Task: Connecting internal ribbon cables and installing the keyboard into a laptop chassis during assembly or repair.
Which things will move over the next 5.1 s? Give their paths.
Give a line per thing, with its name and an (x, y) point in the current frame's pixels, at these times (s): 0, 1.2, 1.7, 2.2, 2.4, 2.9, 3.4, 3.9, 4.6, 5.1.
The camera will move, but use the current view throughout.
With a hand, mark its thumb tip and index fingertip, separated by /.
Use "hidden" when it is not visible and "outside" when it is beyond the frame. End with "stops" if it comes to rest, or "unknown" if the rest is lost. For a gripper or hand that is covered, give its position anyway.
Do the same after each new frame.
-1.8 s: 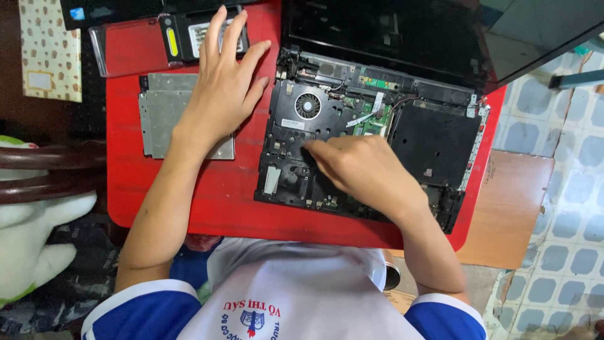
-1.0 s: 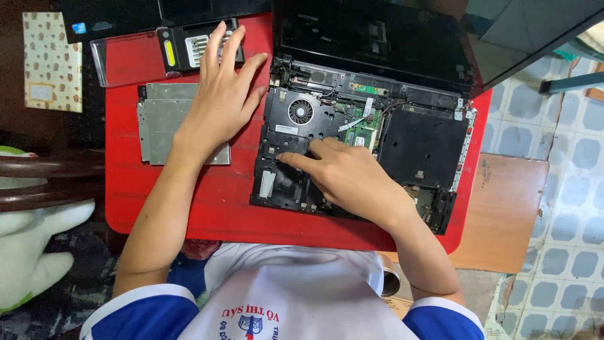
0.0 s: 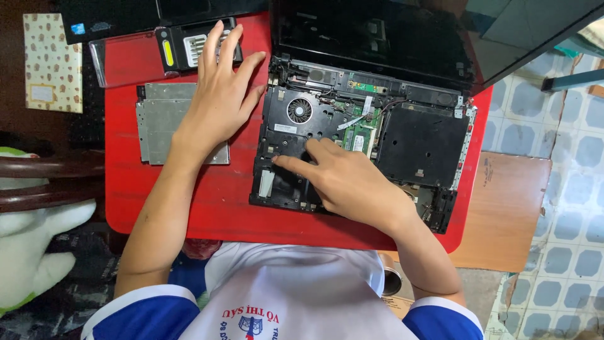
right hand: (329, 177)/(277, 157) (319, 167)/(283, 145) (305, 162)/(292, 141) (317, 161)/(299, 141) (318, 165)/(297, 145) (314, 167)/(288, 150) (323, 169)/(285, 146) (307, 161)/(295, 146) (324, 170)/(285, 152) (312, 160)/(296, 146)

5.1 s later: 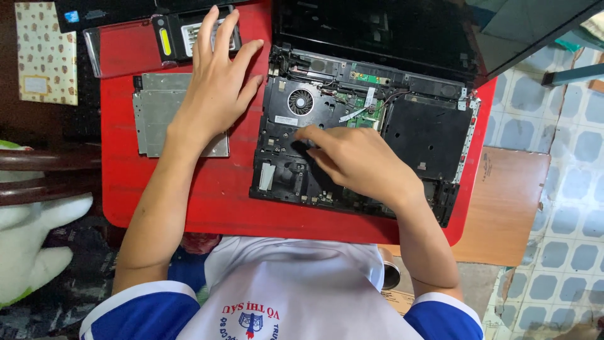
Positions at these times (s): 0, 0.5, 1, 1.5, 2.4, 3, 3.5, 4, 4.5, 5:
right hand: (314, 153)/(298, 138) (307, 148)/(327, 156) (322, 160)/(283, 140) (326, 162)/(289, 136) (303, 157)/(302, 137) (319, 156)/(297, 140) (317, 154)/(297, 139) (318, 156)/(297, 137) (319, 153)/(298, 134) (315, 151)/(305, 138)

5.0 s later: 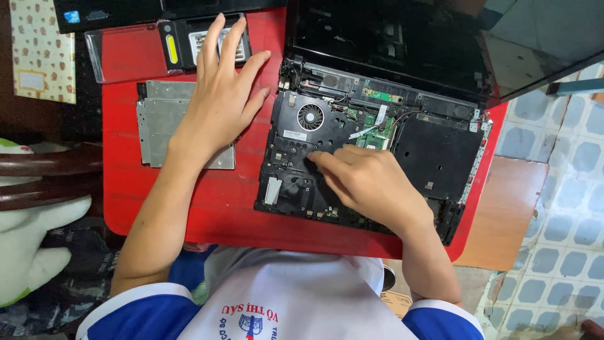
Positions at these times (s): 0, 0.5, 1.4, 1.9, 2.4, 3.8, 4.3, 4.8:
right hand: (323, 170)/(314, 156) (325, 171)/(315, 159) (325, 172)/(309, 157) (304, 168)/(301, 160) (321, 170)/(317, 164) (327, 171)/(316, 153) (325, 169)/(316, 153) (323, 169)/(310, 156)

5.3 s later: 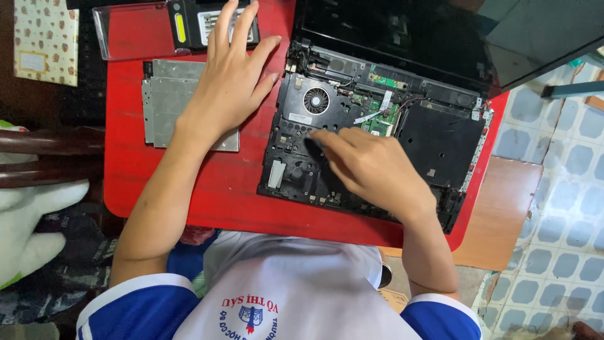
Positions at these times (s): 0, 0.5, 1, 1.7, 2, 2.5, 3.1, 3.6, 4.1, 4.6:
right hand: (330, 156)/(317, 136) (331, 151)/(321, 139) (319, 152)/(321, 142) (322, 152)/(322, 146) (329, 156)/(311, 141) (327, 154)/(319, 143) (321, 155)/(327, 152) (335, 161)/(306, 140) (327, 154)/(309, 135) (304, 151)/(295, 134)

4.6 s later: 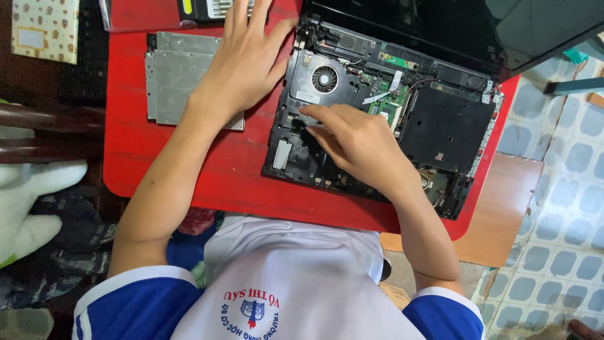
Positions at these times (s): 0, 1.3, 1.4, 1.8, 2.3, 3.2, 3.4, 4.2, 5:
left hand: (284, 47)/(285, 26) (285, 50)/(290, 24) (284, 49)/(290, 22) (284, 49)/(291, 23) (287, 48)/(288, 25) (283, 43)/(293, 10) (285, 43)/(288, 13) stops
right hand: (313, 128)/(305, 110) (315, 130)/(300, 115) (302, 132)/(305, 123) (307, 129)/(303, 111) (323, 133)/(302, 109) (411, 101)/(402, 86) (413, 94)/(407, 84) (405, 94)/(399, 82) (406, 95)/(399, 89)

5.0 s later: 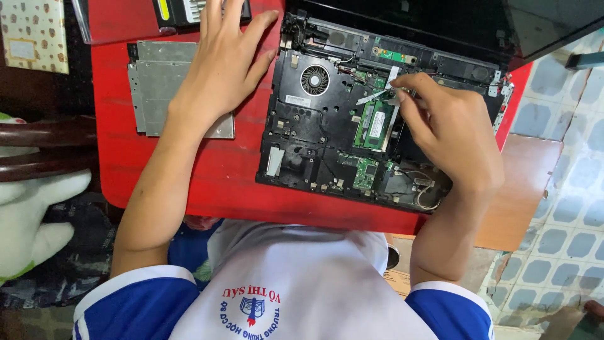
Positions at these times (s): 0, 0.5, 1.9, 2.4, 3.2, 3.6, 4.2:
right hand: (404, 96)/(397, 89) (399, 95)/(397, 89) (403, 100)/(398, 81) (414, 95)/(407, 88) (410, 104)/(401, 77) (404, 91)/(404, 87) (398, 99)/(401, 81)

